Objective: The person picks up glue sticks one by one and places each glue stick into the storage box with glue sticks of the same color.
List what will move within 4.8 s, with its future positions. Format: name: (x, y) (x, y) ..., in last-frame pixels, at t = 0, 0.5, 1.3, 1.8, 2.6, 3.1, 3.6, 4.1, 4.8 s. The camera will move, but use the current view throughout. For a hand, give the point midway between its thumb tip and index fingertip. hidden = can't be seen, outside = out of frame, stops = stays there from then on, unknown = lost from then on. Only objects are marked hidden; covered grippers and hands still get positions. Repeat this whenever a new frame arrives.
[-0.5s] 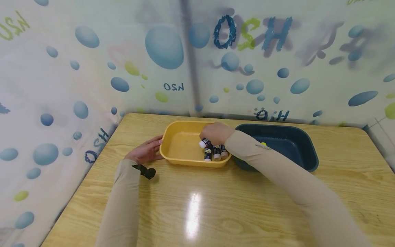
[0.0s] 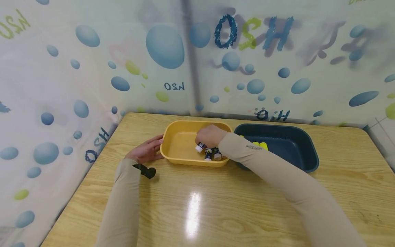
dark blue glue stick with white end: (202, 145) (198, 151) (199, 153) (200, 150) (201, 146) stops
right hand: (200, 146) (197, 151) (196, 150) (201, 149) (226, 150) (251, 152) (258, 154) (265, 155) (275, 159)

